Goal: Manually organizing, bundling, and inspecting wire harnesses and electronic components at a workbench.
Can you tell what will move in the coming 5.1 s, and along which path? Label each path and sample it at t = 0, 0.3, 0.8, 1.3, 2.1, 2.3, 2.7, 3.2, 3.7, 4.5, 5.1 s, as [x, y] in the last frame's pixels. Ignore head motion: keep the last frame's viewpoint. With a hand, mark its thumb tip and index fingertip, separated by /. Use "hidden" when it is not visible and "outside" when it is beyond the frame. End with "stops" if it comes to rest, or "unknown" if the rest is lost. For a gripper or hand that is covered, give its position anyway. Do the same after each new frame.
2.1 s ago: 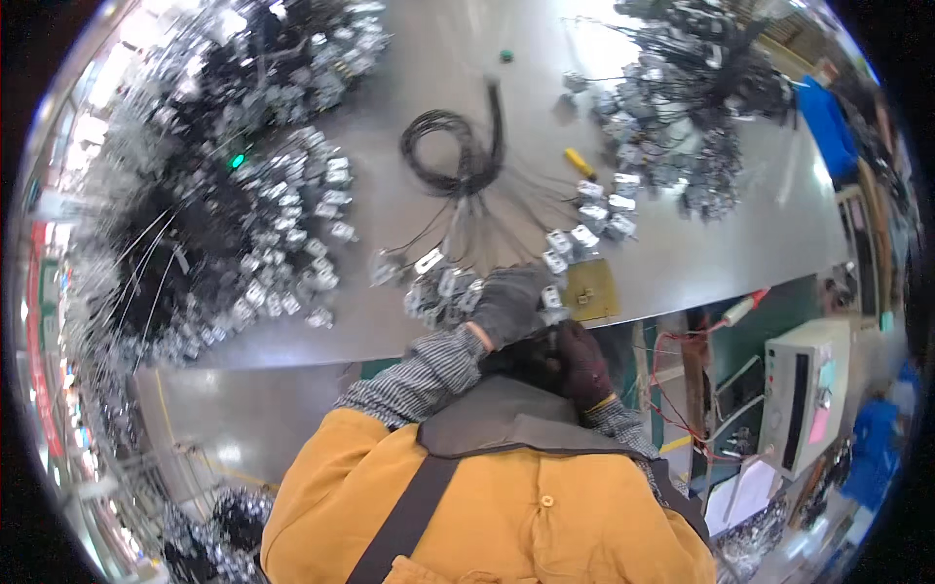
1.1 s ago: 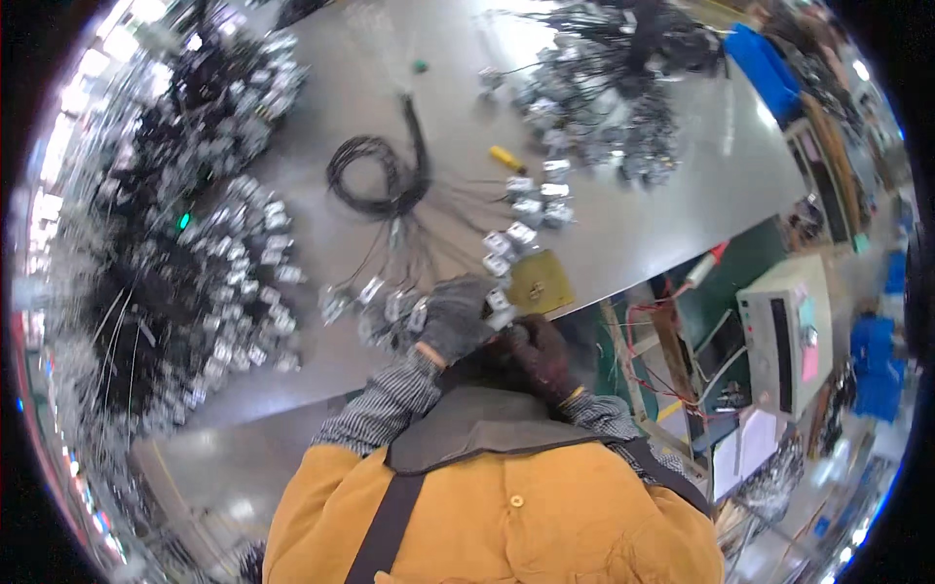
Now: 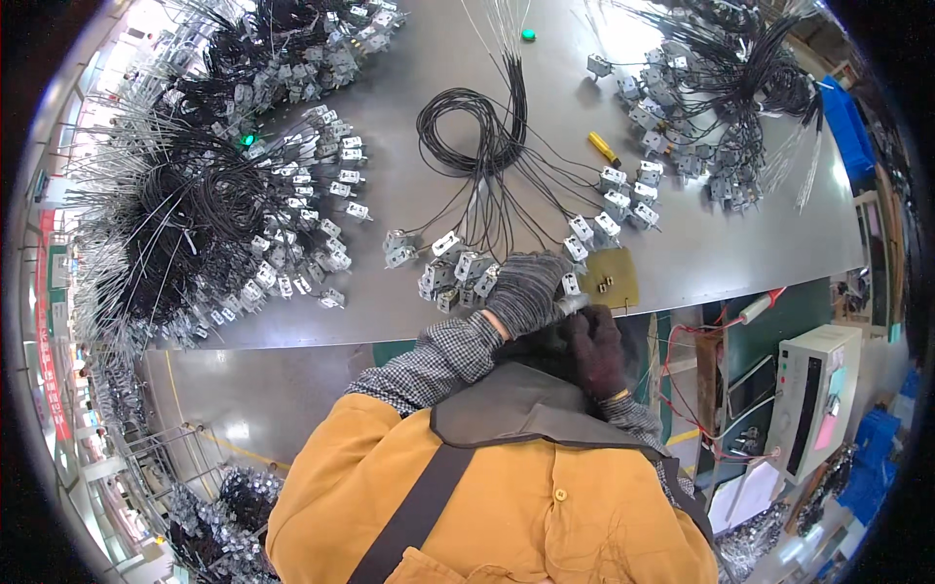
left hand: [580, 302]/[567, 271] [580, 301]/[566, 268] [581, 300]/[560, 270] [572, 292]/[565, 263] [516, 304]/[522, 276] [532, 299]/[534, 277] [538, 300]/[525, 274] [568, 276]/[562, 259] [570, 288]/[563, 258] stops
right hand: [575, 323]/[579, 315] [576, 322]/[578, 316] [575, 326]/[581, 316] [565, 338]/[580, 311] [610, 262]/[586, 256] [599, 261]/[578, 258] [594, 261]/[575, 258] [613, 247]/[599, 243] [592, 314]/[593, 302] [567, 334]/[564, 310] [565, 316]/[571, 305]

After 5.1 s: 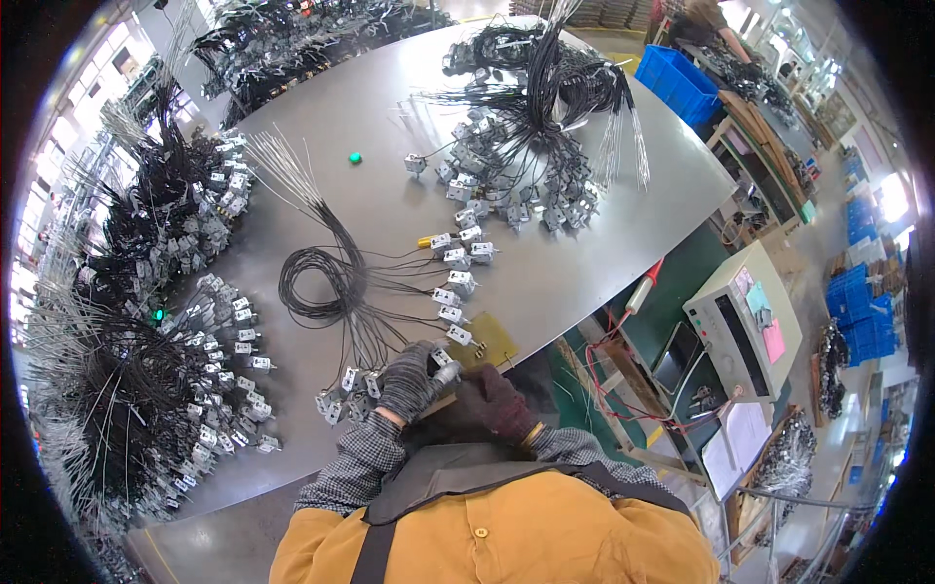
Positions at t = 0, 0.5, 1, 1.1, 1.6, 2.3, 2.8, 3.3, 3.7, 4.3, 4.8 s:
left hand: [455, 368]/[437, 347] [453, 362]/[435, 344] [440, 358]/[434, 338] [433, 359]/[429, 339] [416, 374]/[397, 345] [455, 361]/[431, 345] [454, 360]/[439, 351] [459, 362]/[441, 346] [467, 372]/[448, 349] [463, 364]/[441, 348] [437, 378]/[426, 352]
right hand: [463, 390]/[467, 379] [464, 394]/[467, 376] [463, 398]/[458, 379] [460, 373]/[451, 354] [472, 317]/[461, 316] [475, 320]/[464, 319] [480, 377]/[479, 366] [464, 399]/[459, 391] [473, 387]/[476, 378] [467, 396]/[473, 369] [467, 389]/[458, 391]

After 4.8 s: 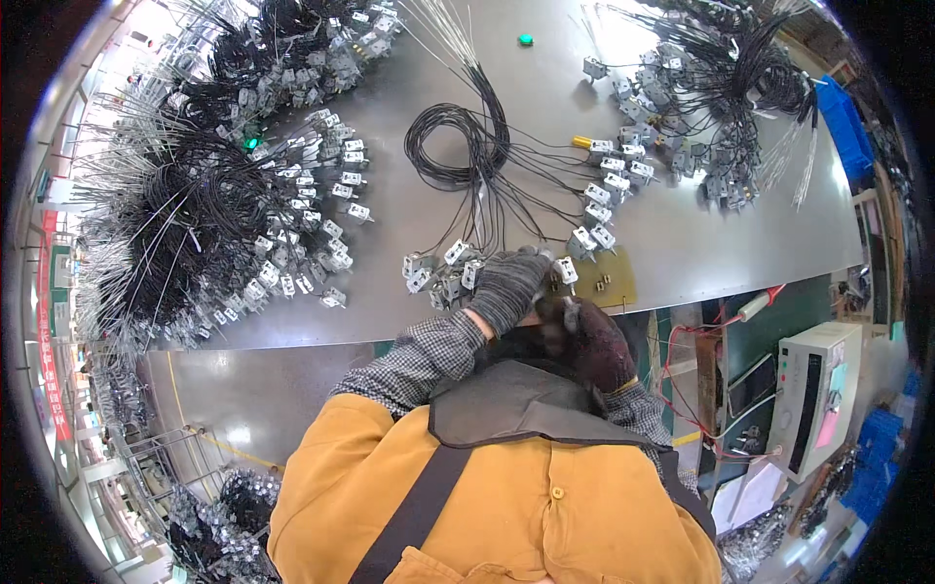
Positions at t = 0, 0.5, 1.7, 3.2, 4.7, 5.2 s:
left hand: [543, 291]/[544, 260] [580, 275]/[558, 264] [573, 300]/[559, 269] [553, 287]/[549, 246] [570, 299]/[551, 266] [577, 294]/[552, 269]
right hand: [569, 316]/[557, 313] [619, 261]/[608, 254] [569, 316]/[575, 308] [565, 309]/[565, 289] [568, 312]/[576, 301] [575, 314]/[580, 309]

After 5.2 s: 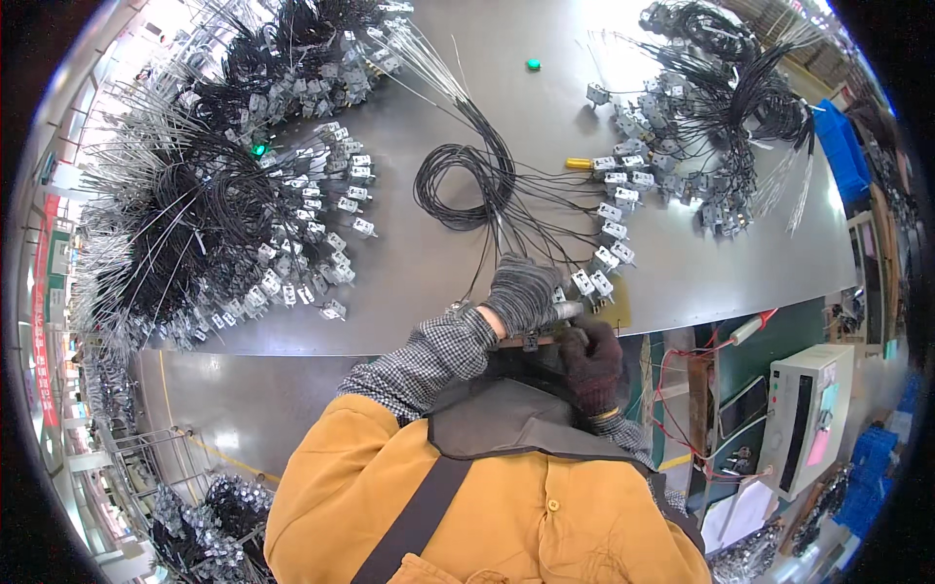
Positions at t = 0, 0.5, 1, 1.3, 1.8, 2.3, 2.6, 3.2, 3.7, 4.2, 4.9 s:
coiled black wire bundle with metal switches: [505, 219] [505, 220] [507, 219] [501, 223] [519, 224] [522, 224] [526, 219] [517, 219] stops
left hand: [572, 316]/[549, 291] [572, 318]/[549, 297] [576, 318]/[555, 297] [572, 314]/[546, 295] [575, 301]/[561, 275] [549, 333]/[552, 298] [541, 351]/[547, 309] [547, 301]/[545, 285] [548, 302]/[546, 287] [550, 309]/[542, 291] [559, 312]/[550, 288]
right hand: [570, 336]/[575, 331] [557, 357]/[562, 340] [564, 340]/[566, 330] [545, 350]/[544, 335] [576, 336]/[561, 331] [589, 281]/[580, 271] [593, 263]/[596, 253] [586, 283]/[584, 275] [552, 334]/[560, 320] [549, 354]/[546, 340] [552, 333]/[553, 331]

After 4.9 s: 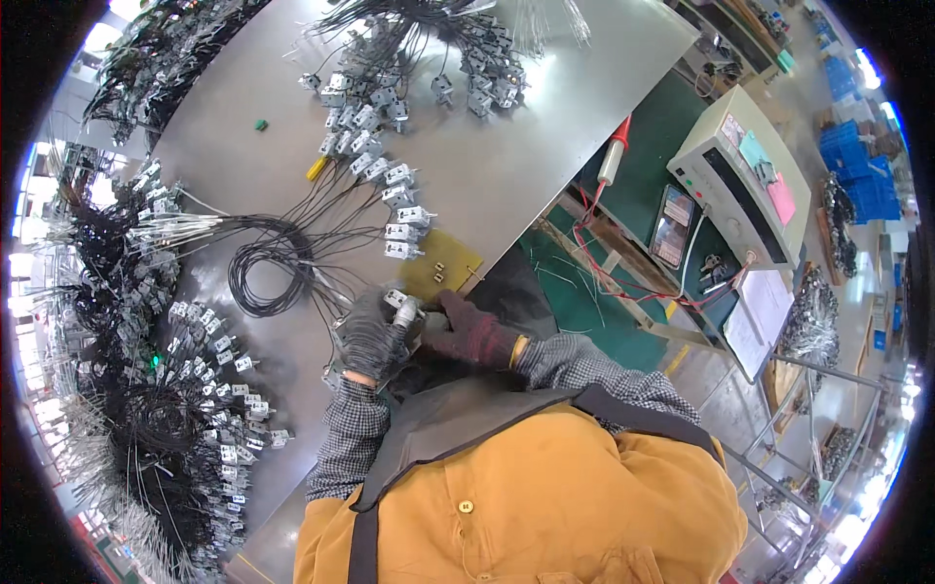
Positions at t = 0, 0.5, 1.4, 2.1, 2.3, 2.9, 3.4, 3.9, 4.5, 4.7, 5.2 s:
coiled black wire bundle with metal switches: [318, 266] [317, 264] [312, 266] [314, 268] [316, 266] [312, 271] [316, 265] [302, 275] [309, 263] stops
left hand: [412, 305]/[395, 290] [422, 304]/[389, 273] [404, 308]/[383, 281] [415, 292]/[396, 281] [417, 294]/[399, 280] [429, 299]/[402, 285] [428, 297]/[402, 282] [385, 286]/[387, 244] [421, 320]/[401, 300] [402, 295]/[384, 279] [412, 292]/[393, 284]
right hand: [423, 325]/[431, 318] [449, 317]/[447, 284] [428, 259]/[419, 254] [433, 316]/[431, 299] [428, 319]/[429, 299] [432, 341]/[429, 321] [441, 327]/[442, 301] [423, 284]/[406, 294] [419, 226]/[410, 223] [413, 218]/[406, 215] [427, 311]/[427, 299]

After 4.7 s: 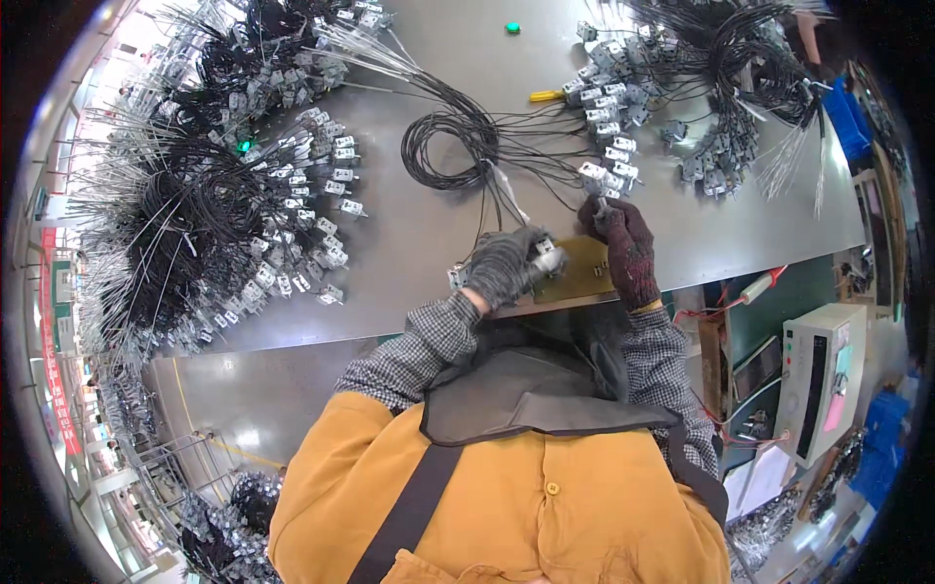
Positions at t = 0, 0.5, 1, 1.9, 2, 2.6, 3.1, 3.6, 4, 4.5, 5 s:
left hand: [558, 261]/[546, 237] [568, 266]/[549, 246] [570, 284]/[552, 252] [579, 275]/[557, 236] [574, 285]/[554, 230] [556, 276]/[545, 240] [566, 267]/[556, 246] [565, 285]/[556, 255] [572, 279]/[555, 249] [563, 273]/[548, 233] [548, 287]/[528, 258]
right hand: [612, 210]/[601, 202] [570, 290]/[574, 280] [564, 312]/[570, 294] [580, 307]/[574, 296] [581, 306]/[576, 296] [610, 247]/[589, 237] [566, 292]/[572, 278] [566, 302]/[573, 292] [565, 311]/[568, 297] [596, 300]/[580, 283] [609, 244]/[581, 235]

